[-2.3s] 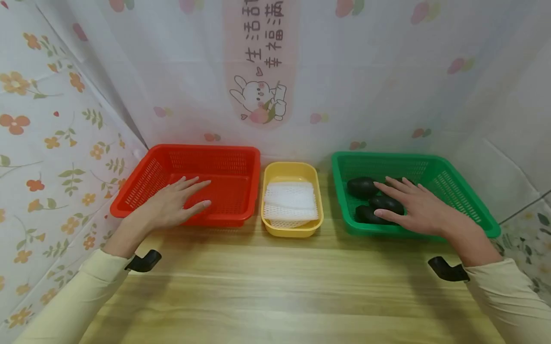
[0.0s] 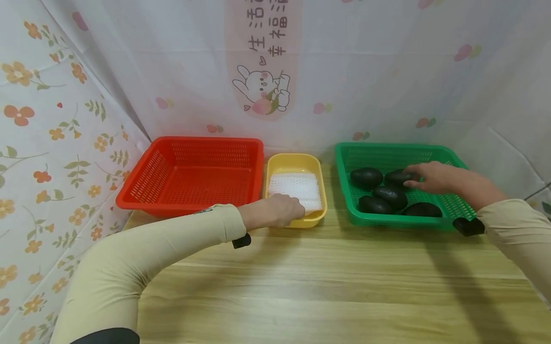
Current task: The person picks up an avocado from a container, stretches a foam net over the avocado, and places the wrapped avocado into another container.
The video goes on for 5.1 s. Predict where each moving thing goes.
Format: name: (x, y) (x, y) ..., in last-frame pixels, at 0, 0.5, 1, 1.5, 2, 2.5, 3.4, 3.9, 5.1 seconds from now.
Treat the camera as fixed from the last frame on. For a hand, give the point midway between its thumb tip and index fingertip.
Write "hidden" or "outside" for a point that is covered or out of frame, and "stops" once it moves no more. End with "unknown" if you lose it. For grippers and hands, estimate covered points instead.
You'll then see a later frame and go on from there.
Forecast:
dark green avocado: (391, 197) (391, 197) (391, 197) (387, 196) (389, 192) (398, 188) (399, 179) (389, 177) (369, 176)
right hand: (408, 181) (401, 190) (394, 195) (393, 197) (396, 193) (404, 188) (404, 179) (393, 177) (373, 175)

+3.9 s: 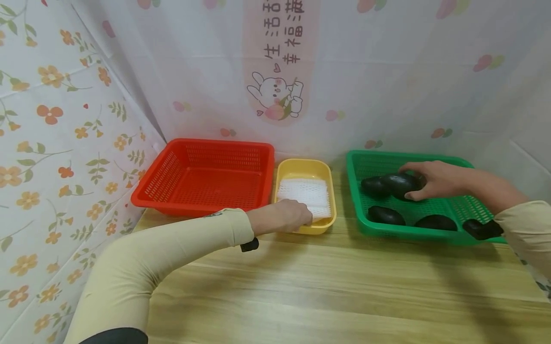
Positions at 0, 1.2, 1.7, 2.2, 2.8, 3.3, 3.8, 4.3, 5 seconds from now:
dark green avocado: (401, 185) (381, 184) (375, 186) (371, 189) (360, 198) (355, 207) (350, 215) (347, 222) (337, 236)
right hand: (405, 186) (384, 184) (378, 187) (374, 191) (363, 201) (358, 209) (355, 217) (351, 225) (342, 238)

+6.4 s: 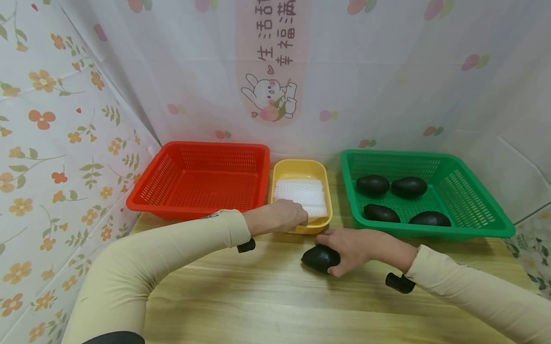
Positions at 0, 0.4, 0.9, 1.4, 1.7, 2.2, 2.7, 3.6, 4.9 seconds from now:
right hand: (327, 261) (325, 261) (324, 262) (324, 263) (325, 263) (326, 260) (327, 252) (353, 219) (397, 201)

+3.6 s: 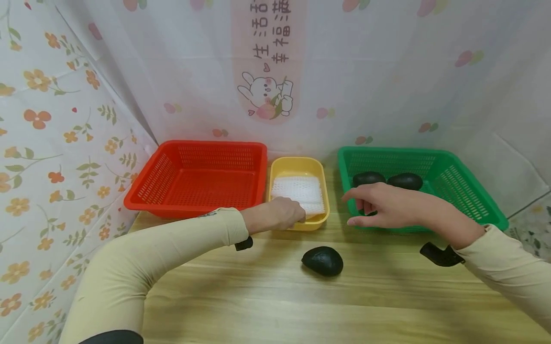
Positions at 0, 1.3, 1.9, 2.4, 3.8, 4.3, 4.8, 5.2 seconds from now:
right hand: (349, 216) (393, 197) (399, 197) (397, 197) (382, 211) (381, 211) (378, 199) (364, 187)

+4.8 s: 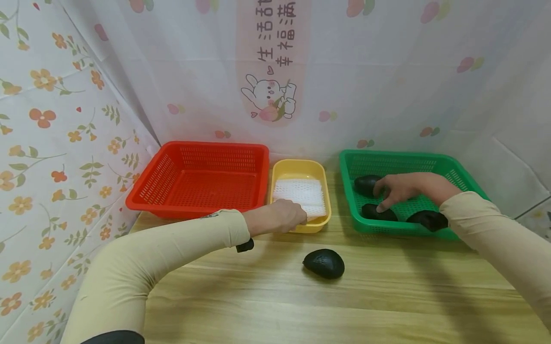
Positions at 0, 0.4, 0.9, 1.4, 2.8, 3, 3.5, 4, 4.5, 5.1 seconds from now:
white foam net sleeve: (299, 187) (299, 187) (299, 187) (308, 189) (310, 183) (311, 185) (312, 181) (313, 177) (312, 180) (300, 182)
left hand: (301, 228) (301, 227) (309, 200) (300, 198) (299, 189) (301, 190) (300, 184) (296, 187) (303, 192) (307, 189)
right hand: (379, 202) (366, 190) (353, 187) (346, 203) (324, 185) (321, 182) (322, 175) (326, 172) (321, 179) (323, 178)

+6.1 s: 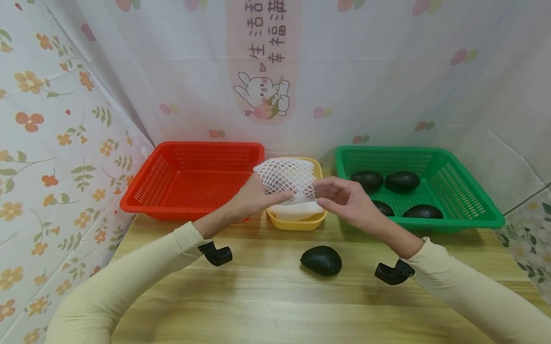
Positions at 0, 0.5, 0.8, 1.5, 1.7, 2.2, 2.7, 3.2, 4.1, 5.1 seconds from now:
dark green avocado: (321, 260) (321, 260) (321, 260) (321, 261) (321, 261) (323, 247) (327, 230) (332, 206) (328, 188) (309, 191)
white foam net sleeve: (286, 179) (283, 180) (283, 180) (283, 181) (283, 181) (283, 180) (282, 181) (282, 181) (288, 185) (292, 188)
left hand: (293, 183) (288, 181) (288, 181) (288, 180) (288, 180) (287, 180) (287, 181) (287, 181) (293, 191) (299, 195)
right hand: (319, 198) (325, 226) (323, 249) (324, 263) (324, 263) (324, 250) (328, 233) (334, 206) (331, 188) (317, 192)

